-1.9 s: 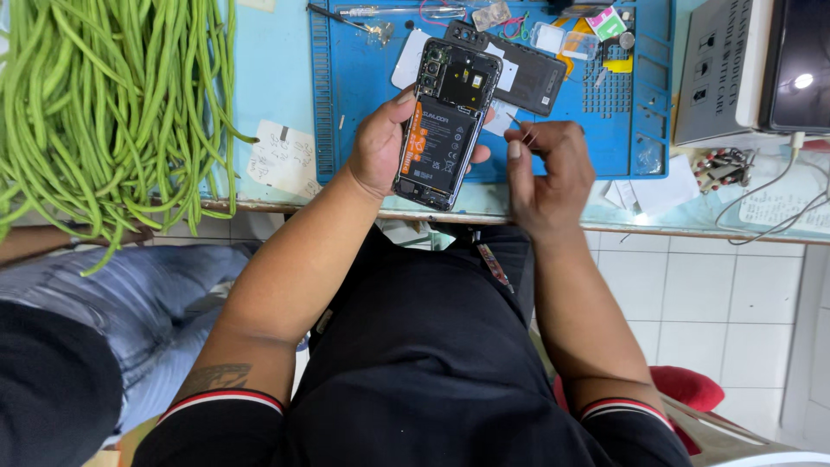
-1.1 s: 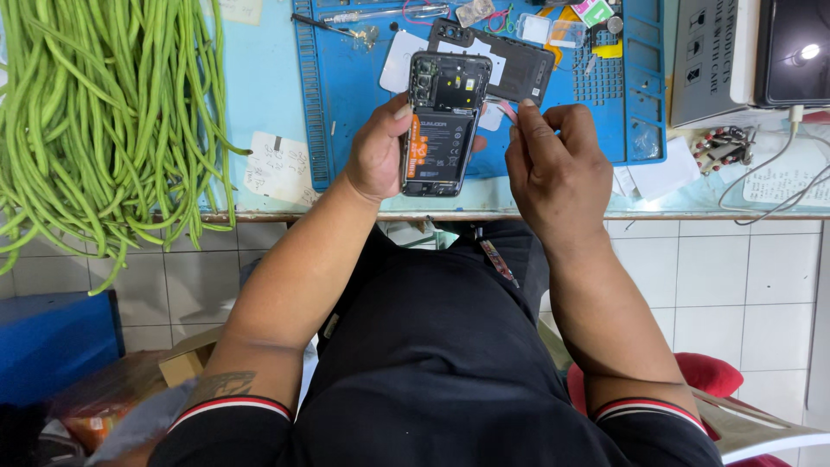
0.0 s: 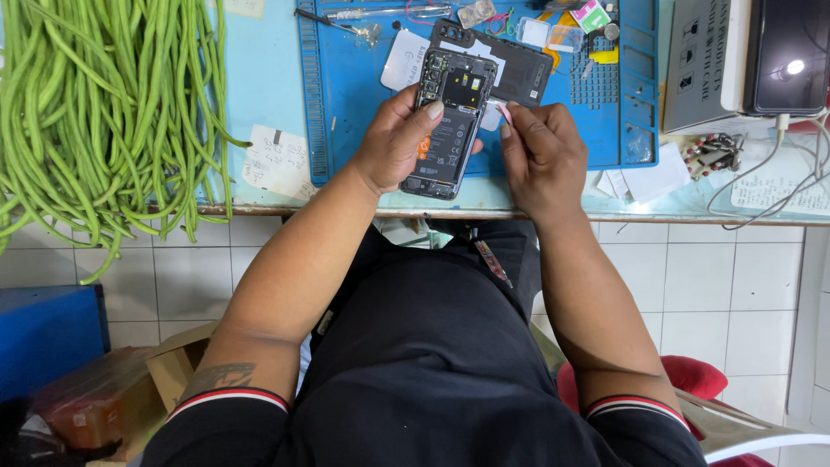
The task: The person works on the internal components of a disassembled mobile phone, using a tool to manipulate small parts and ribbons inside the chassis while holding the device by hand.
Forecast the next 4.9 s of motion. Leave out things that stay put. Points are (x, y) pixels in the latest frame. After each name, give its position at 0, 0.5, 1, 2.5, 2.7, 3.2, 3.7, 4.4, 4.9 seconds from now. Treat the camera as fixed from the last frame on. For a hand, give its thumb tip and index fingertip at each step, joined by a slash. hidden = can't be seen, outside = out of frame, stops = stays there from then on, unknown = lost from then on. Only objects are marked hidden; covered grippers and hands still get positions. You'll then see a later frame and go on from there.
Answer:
opened smartphone with exposed battery: (447, 123) (447, 126) (443, 122) (478, 99) (474, 98) (478, 99) (479, 111) (490, 115) (484, 119)
pink tweezers: (507, 115) (507, 120) (533, 106) (540, 171) stops
metal screwdriver with red cap: hidden hidden (514, 129) (560, 107) (560, 96) (563, 99) (581, 105) (582, 132) (578, 133)
left hand: (438, 107)/(465, 97) (445, 114)/(465, 99) (441, 115)/(457, 104) (463, 62)/(503, 74) (458, 65)/(500, 72) (467, 71)/(499, 83) (489, 90)/(498, 89) (503, 92)/(502, 105) (505, 99)/(496, 106)
right hand: (505, 124)/(509, 104) (505, 129)/(507, 110) (535, 116)/(539, 96) (556, 127)/(567, 119) (560, 117)/(571, 111) (561, 117)/(570, 111) (593, 95)/(593, 96) (576, 125)/(585, 126) (565, 139)/(579, 140)

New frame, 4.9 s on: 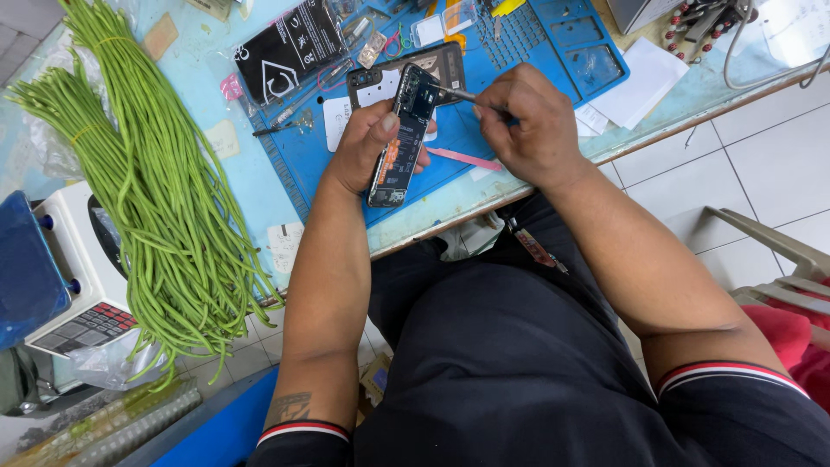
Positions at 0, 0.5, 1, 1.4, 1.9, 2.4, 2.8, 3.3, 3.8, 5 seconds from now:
opened smartphone with exposed battery: (403, 136) (398, 134) (397, 136) (400, 136) (401, 135) (398, 140) (398, 139) (387, 147) (380, 138) (399, 151)
metal screwdriver with red cap: (477, 100) (487, 97) (484, 101) (482, 100) (478, 102) (487, 108) (499, 109) (446, 130) (461, 120) (487, 115)
left hand: (389, 119)/(423, 112) (383, 115)/(420, 116) (380, 116)/(419, 118) (381, 117)/(420, 118) (385, 115)/(423, 120) (385, 118)/(421, 123) (401, 115)/(420, 116) (451, 90)/(449, 86) (410, 112)/(411, 104) (391, 126)/(422, 128)
right hand: (479, 108)/(486, 104) (482, 99)/(494, 76) (481, 105)/(495, 107) (482, 102)/(494, 105) (479, 113)/(492, 111) (477, 112)/(490, 100) (486, 114)/(503, 86) (447, 137)/(456, 107) (457, 136)/(466, 98) (486, 118)/(499, 95)

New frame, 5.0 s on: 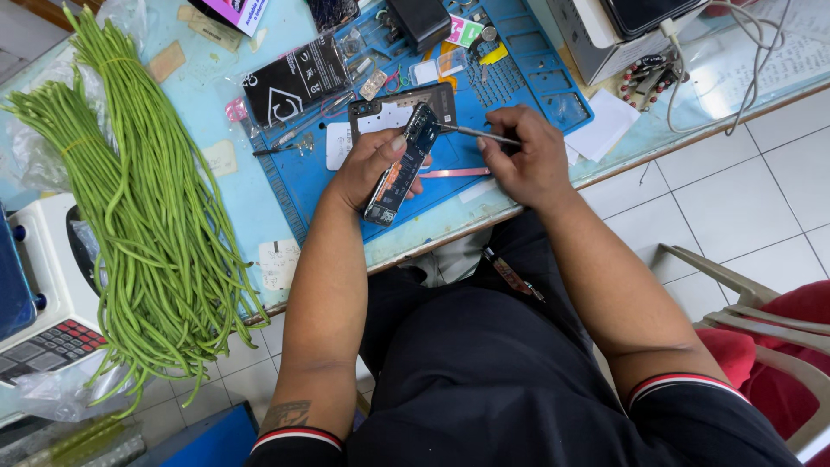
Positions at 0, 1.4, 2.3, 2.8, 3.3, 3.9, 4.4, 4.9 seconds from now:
opened smartphone with exposed battery: (401, 165) (395, 170) (368, 159) (371, 163) (376, 163) stops
pink tweezers: (454, 173) (454, 173) (464, 169) (436, 162) (434, 156) stops
metal screwdriver with red cap: (485, 135) hidden (491, 161) stops
left hand: (398, 140)/(421, 148) (392, 149)/(419, 150) (327, 134)/(395, 121) (330, 135)/(396, 121) (338, 133)/(401, 120) (342, 143)/(406, 128) (342, 142)/(408, 132) (345, 146)/(411, 133)
right hand: (482, 140)/(495, 120) (504, 174)/(478, 156) (482, 176)/(470, 162) (441, 169)/(441, 153) (444, 164)/(440, 152) (440, 164)/(434, 149) (440, 161)/(433, 151) (446, 159)/(438, 150)

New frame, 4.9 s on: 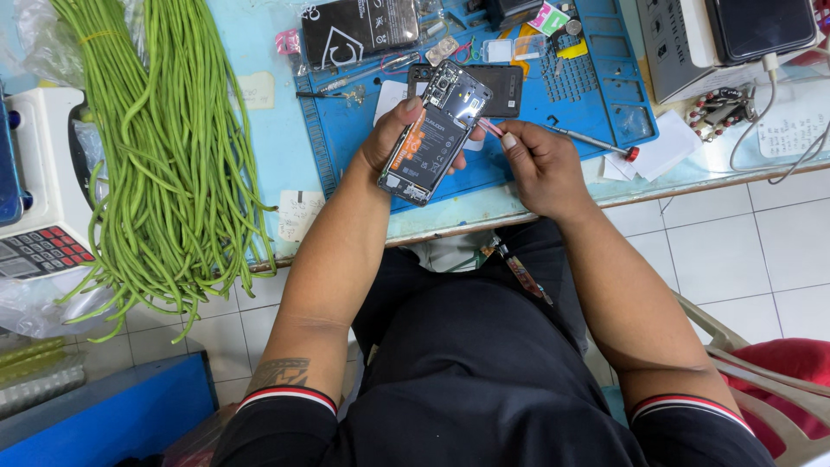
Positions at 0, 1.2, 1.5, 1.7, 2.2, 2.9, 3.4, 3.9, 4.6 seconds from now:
opened smartphone with exposed battery: (436, 132) (435, 139) (429, 132) (428, 139) (427, 143) (430, 145) (433, 147) (432, 150) (428, 140)
pink tweezers: (493, 130) (501, 141) (522, 137) (523, 128) (500, 118) (501, 121) (496, 121) (493, 122) (490, 128)
left hand: (413, 99)/(473, 104) (418, 111)/(471, 112) (403, 103)/(465, 105) (408, 116)/(465, 119) (404, 125)/(464, 126) (414, 129)/(468, 135) (414, 130)/(468, 137) (413, 132)/(467, 140) (410, 121)/(467, 118)
right hand: (505, 139)/(497, 128) (507, 153)/(508, 135) (528, 150)/(531, 133) (532, 140)/(537, 124) (510, 136)/(512, 114) (512, 133)/(512, 112) (507, 136)/(505, 115) (504, 137)/(502, 115) (500, 139)/(499, 121)

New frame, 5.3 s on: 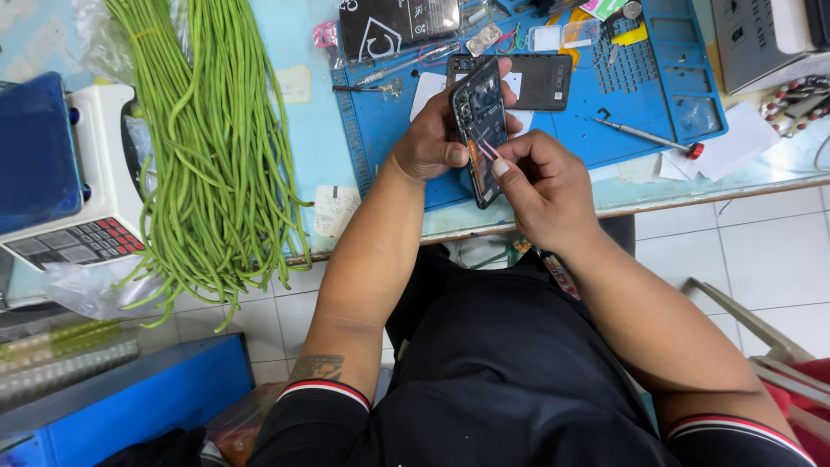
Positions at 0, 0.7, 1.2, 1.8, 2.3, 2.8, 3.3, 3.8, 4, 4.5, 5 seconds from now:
opened smartphone with exposed battery: (480, 130) (479, 114) (478, 113) (485, 110) (487, 112) (488, 112) (487, 111) stops
left hand: (462, 159)/(501, 68) (469, 167)/(490, 57) (469, 164)/(482, 54) (473, 170)/(483, 62) (475, 172)/(484, 64) (476, 171)/(487, 64) (479, 169)/(486, 62) (482, 163)/(481, 59) (482, 162)/(481, 60) (482, 169)/(484, 63) (489, 161)/(483, 60)
right hand: (498, 164)/(502, 165) (489, 168)/(491, 167) (507, 161)/(494, 154) (490, 167)/(493, 140) (485, 176)/(486, 146) (492, 170)/(487, 148) (496, 167)/(485, 148) (497, 169)/(486, 153) stops

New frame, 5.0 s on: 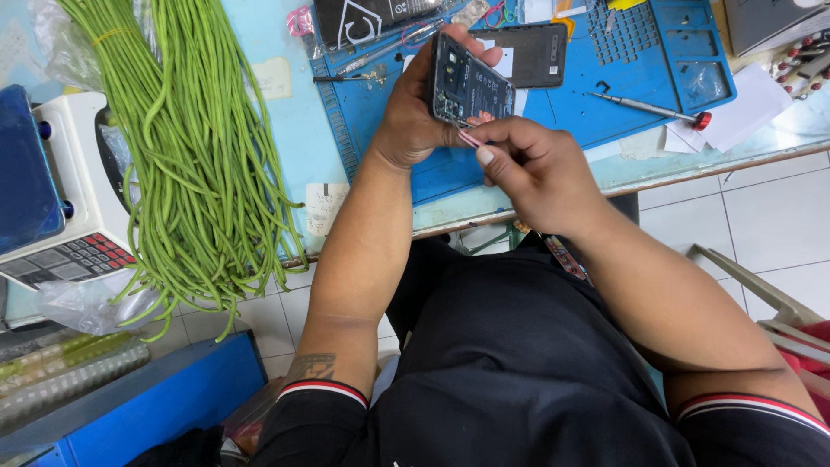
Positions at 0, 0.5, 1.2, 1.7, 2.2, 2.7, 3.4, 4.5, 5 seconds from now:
opened smartphone with exposed battery: (471, 86) (456, 99) (455, 113) (457, 104) (455, 103) (458, 112) (459, 122) stops
pink tweezers: (471, 141) (478, 138) (463, 126) (470, 132) (467, 126) (467, 129) (474, 124) (468, 128) (477, 122)
left hand: (474, 146)/(460, 38) (430, 139)/(457, 29) (429, 147)/(473, 40) (437, 153)/(468, 40) (438, 150)/(462, 39) (432, 150)/(471, 44) (427, 148)/(477, 47) (424, 158)/(481, 59) (427, 148)/(485, 60)
right hand: (480, 154)/(470, 142) (492, 151)/(485, 129) (484, 143)/(474, 113) (479, 147)/(475, 122) (476, 145)/(474, 121) (479, 142)/(473, 118) (485, 140)/(482, 116) (480, 141)/(475, 121) (489, 133)/(484, 116)

